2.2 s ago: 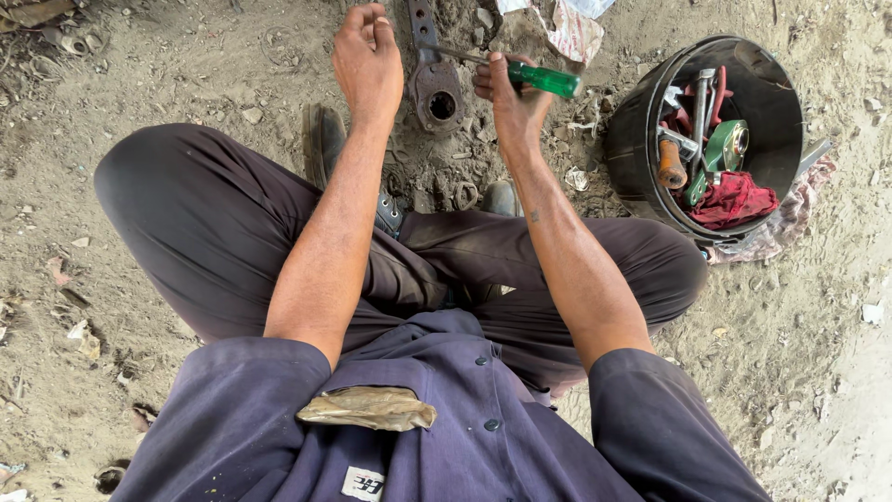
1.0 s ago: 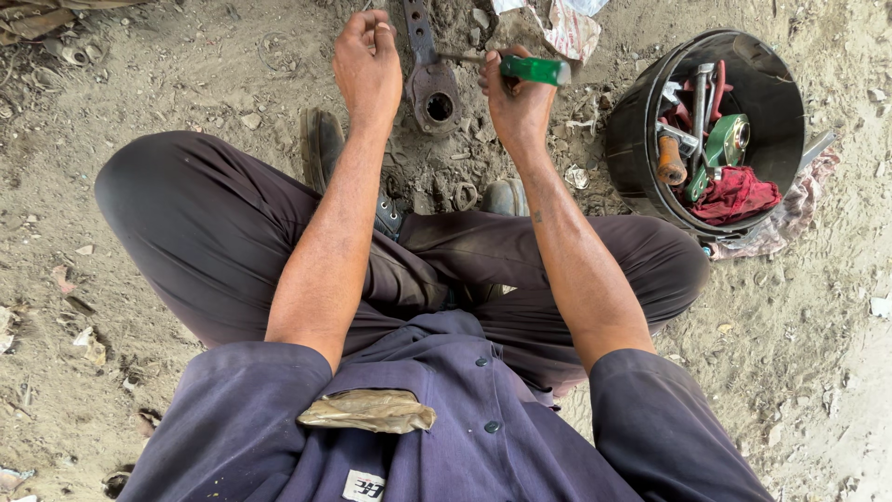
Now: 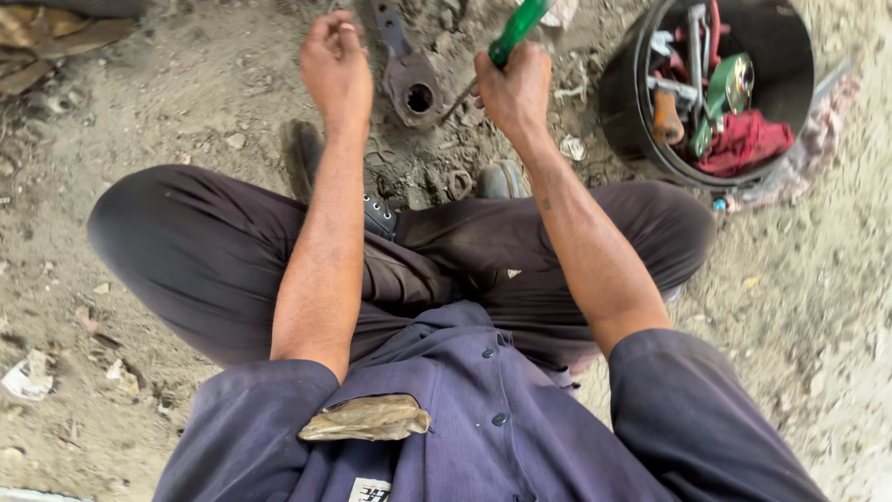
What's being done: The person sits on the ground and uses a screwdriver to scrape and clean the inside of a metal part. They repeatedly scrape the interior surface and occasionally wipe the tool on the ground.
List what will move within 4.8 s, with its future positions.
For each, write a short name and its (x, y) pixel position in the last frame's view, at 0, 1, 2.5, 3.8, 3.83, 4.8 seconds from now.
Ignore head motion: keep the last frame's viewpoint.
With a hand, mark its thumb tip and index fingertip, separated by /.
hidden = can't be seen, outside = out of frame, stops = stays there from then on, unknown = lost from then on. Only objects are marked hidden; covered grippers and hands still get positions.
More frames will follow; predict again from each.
green-handled screwdriver: (498, 54) (488, 54) (525, 41) (491, 59) (491, 59) (469, 88)
right hand: (491, 50)/(485, 65) (479, 55)/(474, 63) (514, 37)/(511, 36) (475, 56)/(472, 56) (475, 56)/(472, 56) (462, 86)/(459, 89)

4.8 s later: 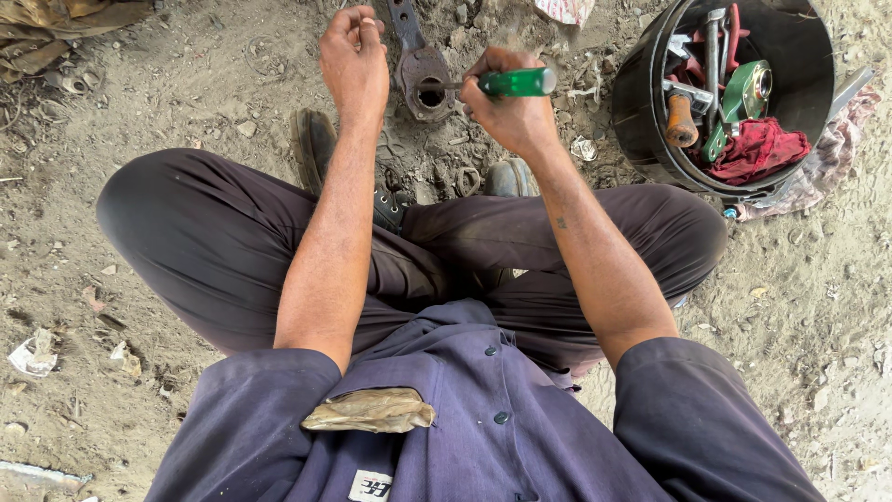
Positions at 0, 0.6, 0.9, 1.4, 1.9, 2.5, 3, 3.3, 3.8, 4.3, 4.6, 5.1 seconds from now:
green-handled screwdriver: (485, 84) (493, 77) (480, 86) (479, 73) (511, 59) (498, 66) (496, 67) (501, 59) (519, 47) (477, 97) (495, 82) (527, 65)
right hand: (478, 81)/(475, 84) (486, 74)/(485, 75) (472, 81)/(470, 81) (474, 71)/(476, 72) (497, 58)/(491, 58) (490, 62)/(489, 61) (484, 65)/(483, 66) (494, 53)/(488, 54) (507, 38)/(505, 33) (472, 86)/(468, 77) (488, 74)/(485, 71) (520, 53)/(513, 48)

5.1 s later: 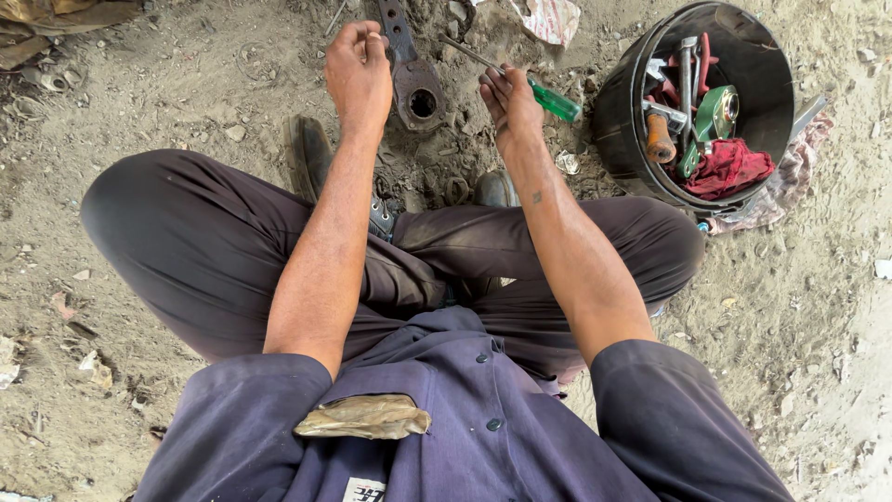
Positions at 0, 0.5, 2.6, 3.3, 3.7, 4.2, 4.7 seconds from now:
green-handled screwdriver: (516, 81) (521, 84) (518, 90) (488, 95) (487, 91) (481, 94) (527, 106)
left hand: (374, 32)/(378, 23) (369, 35)/(373, 27) (347, 34)/(353, 26) (351, 35)/(360, 28) (349, 35)/(361, 26) (364, 32)/(372, 24) (419, 29)/(400, 6)
right hand: (510, 70)/(502, 64) (514, 72)/(509, 65) (523, 72)/(508, 62) (476, 84)/(477, 73) (477, 85)/(477, 76) (473, 86)/(475, 77) (496, 87)/(505, 78)

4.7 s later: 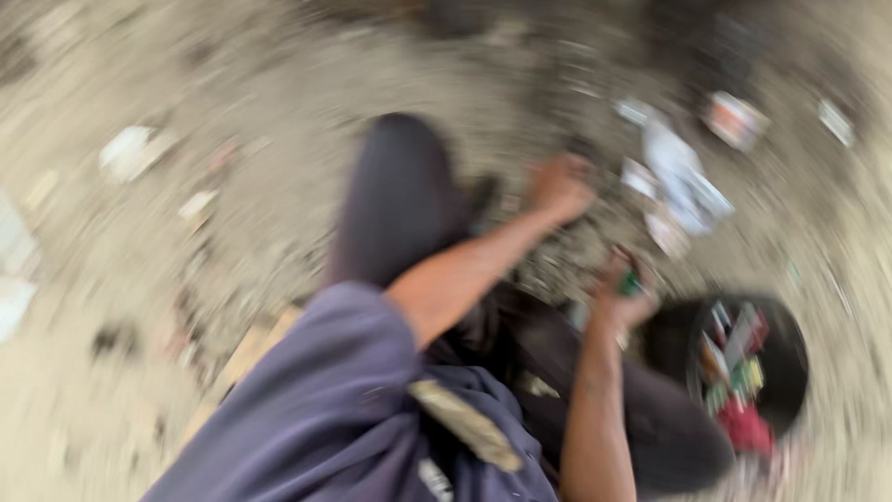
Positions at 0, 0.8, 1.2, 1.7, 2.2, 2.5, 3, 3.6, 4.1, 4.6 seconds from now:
green-handled screwdriver: (629, 282) (621, 285) (616, 289) (609, 294) (601, 292) (596, 287) (600, 279) stops
left hand: (591, 183)/(588, 162) (625, 183)/(630, 178) (631, 253)/(637, 236) (600, 302)/(632, 277) (603, 307)/(623, 288) (591, 297)/(612, 287) (591, 290)/(606, 287) stops
right hand: (617, 254)/(623, 253) (630, 291)/(623, 286) (625, 289)/(629, 281) (611, 314)/(621, 307) (606, 315)/(620, 300) (603, 302)/(608, 298) (604, 298)/(611, 292) (605, 288)/(612, 281) stops

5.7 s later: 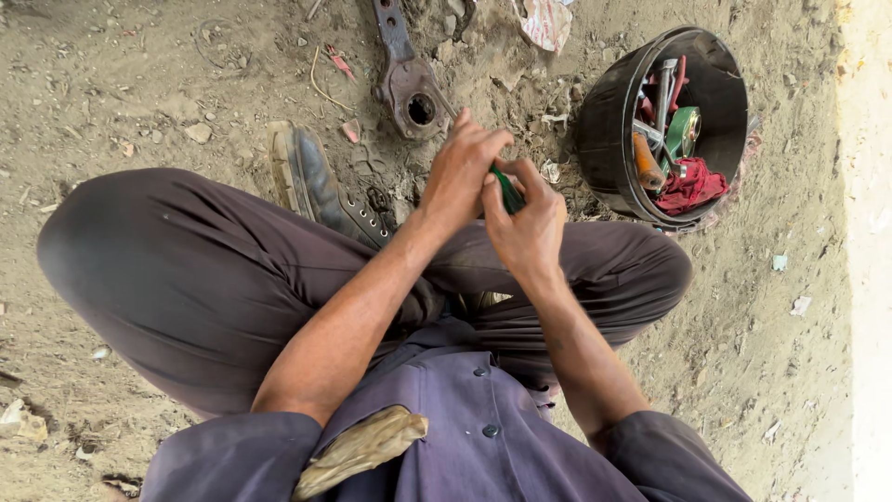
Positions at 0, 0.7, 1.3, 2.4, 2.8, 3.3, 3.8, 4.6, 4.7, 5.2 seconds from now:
green-handled screwdriver: (482, 151) (480, 153) (494, 160) (496, 166) (483, 161) (468, 163) (459, 167) (444, 174) (446, 176) (463, 200)
left hand: (490, 164)/(501, 145) (482, 160)/(498, 137) (494, 166)/(511, 138) (479, 169)/(491, 143) (481, 169)/(486, 160) (501, 160)/(477, 158) (488, 161)/(482, 148) (466, 207)/(461, 201) (477, 206)/(467, 202) (493, 228)/(486, 216)
right hand: (490, 174)/(496, 164) (494, 178)/(499, 166) (504, 183)/(510, 172) (488, 176)/(499, 153) (482, 185)/(492, 157) (464, 192)/(477, 165) (436, 175)/(460, 137) (404, 263)/(406, 239) (416, 255)/(419, 234) (434, 283)/(435, 262)

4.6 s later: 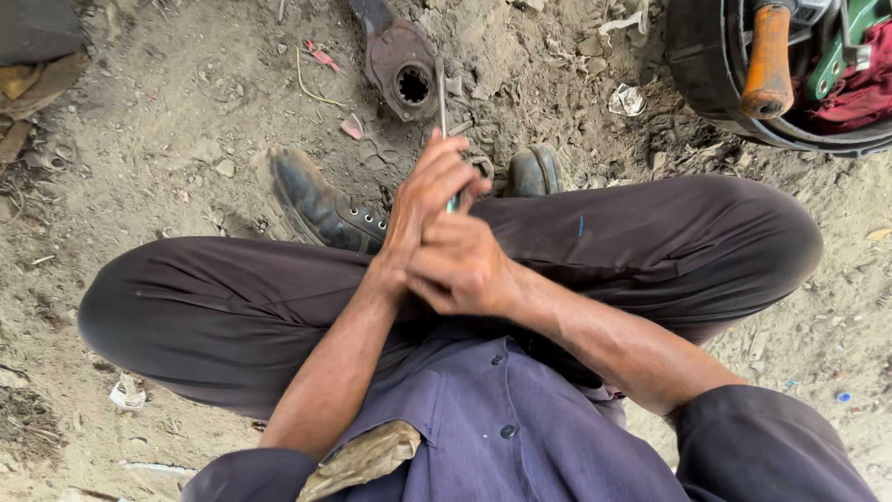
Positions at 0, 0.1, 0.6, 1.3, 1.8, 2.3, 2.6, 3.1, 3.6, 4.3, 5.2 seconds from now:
green-handled screwdriver: (447, 160) (454, 160) (469, 189) (462, 170) (460, 168) (455, 184) (435, 181) (445, 180) (442, 179) (427, 167) (420, 157)
left hand: (482, 192)/(472, 188) (498, 187)/(484, 185) (514, 215)/(499, 204) (514, 181)/(491, 179) (512, 184)/(488, 181) (509, 187)/(481, 194) (495, 182)/(469, 193) (504, 184)/(480, 184) (500, 188)/(477, 180) (486, 172)/(460, 179) (473, 157)/(455, 166)
right hand: (402, 277)/(392, 257) (411, 268)/(405, 249) (422, 303)/(410, 288) (430, 281)/(420, 268) (428, 279)/(417, 268) (436, 284)/(426, 280) (437, 271)/(427, 267) (435, 282)/(425, 278) (430, 282)/(418, 278) (419, 262)/(408, 253) (415, 242)/(403, 235)

